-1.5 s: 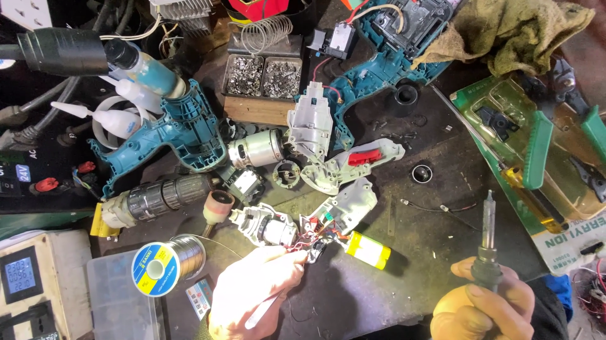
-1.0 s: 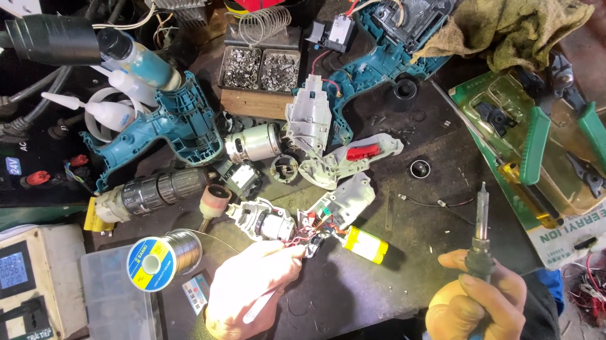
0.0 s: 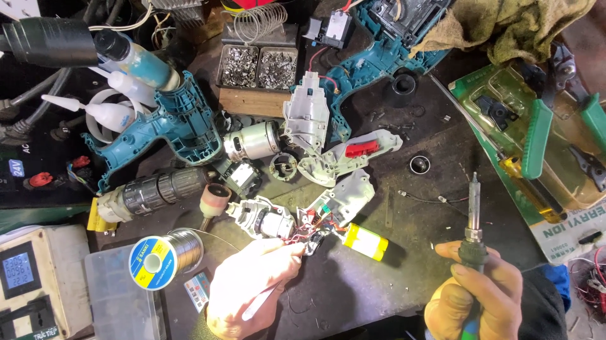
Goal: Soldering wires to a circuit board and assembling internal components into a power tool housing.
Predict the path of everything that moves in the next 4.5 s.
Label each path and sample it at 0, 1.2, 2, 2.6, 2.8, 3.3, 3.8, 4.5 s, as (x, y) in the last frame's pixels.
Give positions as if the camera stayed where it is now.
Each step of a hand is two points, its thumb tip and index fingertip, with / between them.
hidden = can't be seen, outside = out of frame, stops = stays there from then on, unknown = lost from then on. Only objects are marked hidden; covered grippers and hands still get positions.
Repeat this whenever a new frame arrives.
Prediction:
blue-handled soldering iron: (472, 261) (414, 249) (391, 256) (396, 266) (396, 261) (405, 291) (394, 335) (167, 26)
metal tweezers: (263, 295) (273, 265) outside (227, 320) (219, 310) (251, 289) (250, 312) (258, 299)
yellow battery pack: (365, 242) (365, 242) (353, 249) (357, 250) (358, 247) (365, 254) stops
left hand: (290, 271)/(295, 264) (293, 265)/(295, 249) outside (238, 332)/(236, 324) (229, 337)/(230, 316) (226, 338)/(223, 321) outside outside
right hand: (467, 275)/(464, 271) (364, 256)/(400, 241) (354, 258)/(378, 253) (360, 268)/(389, 255) (358, 262)/(384, 253) (364, 295)/(390, 279) (367, 330)/(381, 318) (139, 21)/(217, 61)

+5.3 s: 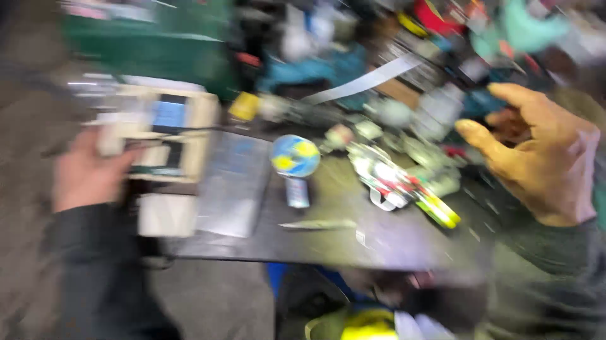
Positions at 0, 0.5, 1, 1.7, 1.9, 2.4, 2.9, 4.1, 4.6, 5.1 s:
small green circuit board with wires: (364, 185) (364, 185) (364, 185) (364, 185) (378, 185) (386, 186) (385, 187) stops
right hand: (464, 124)/(490, 88) (483, 247)/(491, 242) (452, 233)/(470, 218) (448, 230)/(471, 211) (448, 228)/(469, 211) (409, 193)/(421, 183) (406, 189)/(417, 179) (406, 190)/(416, 178) stops

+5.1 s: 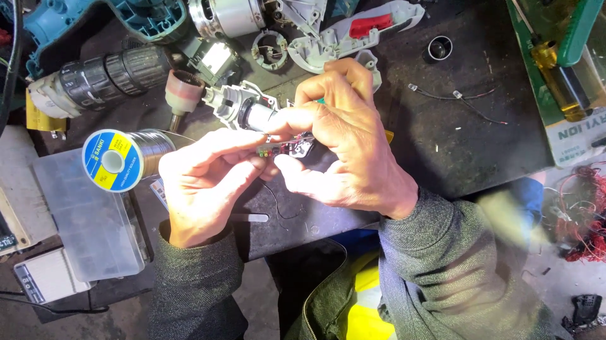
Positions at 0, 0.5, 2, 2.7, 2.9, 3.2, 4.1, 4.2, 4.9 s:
small green circuit board with wires: (265, 150) (266, 152) (262, 160) (263, 155) (263, 152) (262, 152) (263, 157) (267, 161) (276, 175)
yellow battery pack: (380, 139) (380, 139) (380, 139) (380, 139) (380, 139) (380, 139) (380, 139) (380, 139) (370, 127)
left hand: (263, 163)/(261, 137) (262, 168)/(262, 135) (262, 170)/(255, 149) (267, 170)/(254, 144) (266, 166)/(256, 138) (266, 167)/(254, 138) (270, 170)/(265, 139) (276, 174)/(273, 143) (275, 157)/(269, 166)
right hand: (281, 156)/(273, 122) (278, 150)/(270, 128) (264, 159)/(272, 160) (271, 158)/(279, 145) (289, 142)/(289, 137) (289, 143)/(288, 134) (396, 122)/(404, 114) (424, 132)/(441, 117) (364, 128)/(374, 106)

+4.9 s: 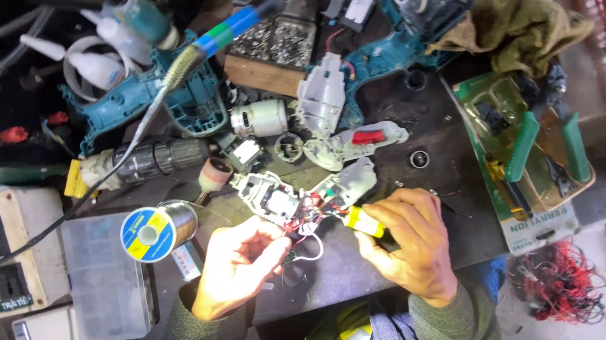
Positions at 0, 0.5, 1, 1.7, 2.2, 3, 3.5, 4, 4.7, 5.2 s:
small green circuit board with wires: (288, 257) (280, 262) (276, 251) (283, 253) (280, 257) (278, 252) (276, 251) (277, 247) (278, 245) (275, 234)
left hand: (288, 243)/(283, 249) (278, 245)/(272, 259) (272, 236)/(271, 243) (270, 236)/(275, 238) (283, 269)/(270, 250) (274, 266)/(266, 246) (278, 266)/(262, 247) (279, 261)/(261, 240) (279, 257)/(264, 235) (275, 247)/(269, 223)

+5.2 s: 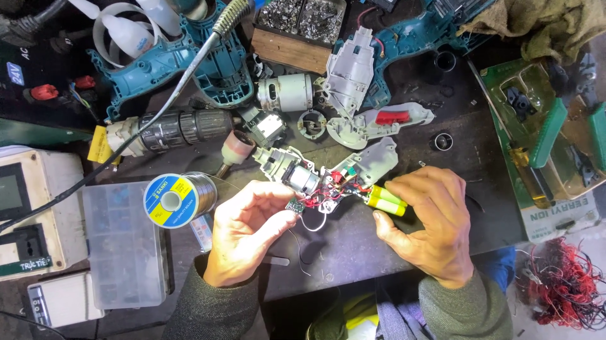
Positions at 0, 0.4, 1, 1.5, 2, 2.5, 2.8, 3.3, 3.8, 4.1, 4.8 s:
small green circuit board with wires: (295, 206) (297, 203) (300, 206) (305, 203) stops
left hand: (296, 218)/(290, 195) (294, 214)/(295, 191) (295, 213)/(294, 194) (305, 226)/(288, 185) (308, 216)/(290, 192) stops
right hand: (376, 208)/(391, 185) (355, 207)/(366, 191) (319, 198)/(323, 192) (325, 196)/(328, 189) (340, 196)/(342, 187) (339, 193)/(342, 185) stops

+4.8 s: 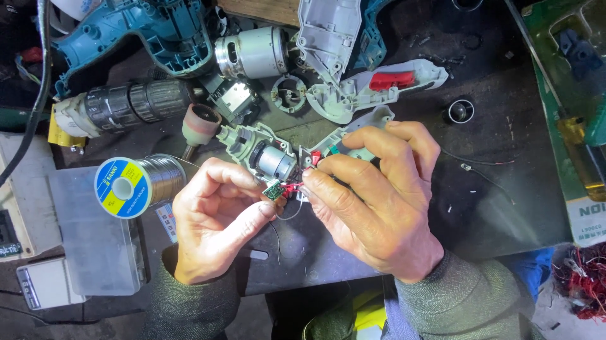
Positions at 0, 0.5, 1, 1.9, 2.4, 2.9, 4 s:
small green circuit board with wires: (274, 191) (274, 191) (274, 190) (274, 190) (275, 194) (271, 194) (260, 192)
left hand: (275, 205)/(254, 191) (275, 205)/(254, 191) (276, 206)/(254, 191) (275, 205)/(251, 192) (280, 210)/(260, 179) (281, 213)/(274, 179) (248, 199)/(265, 175)

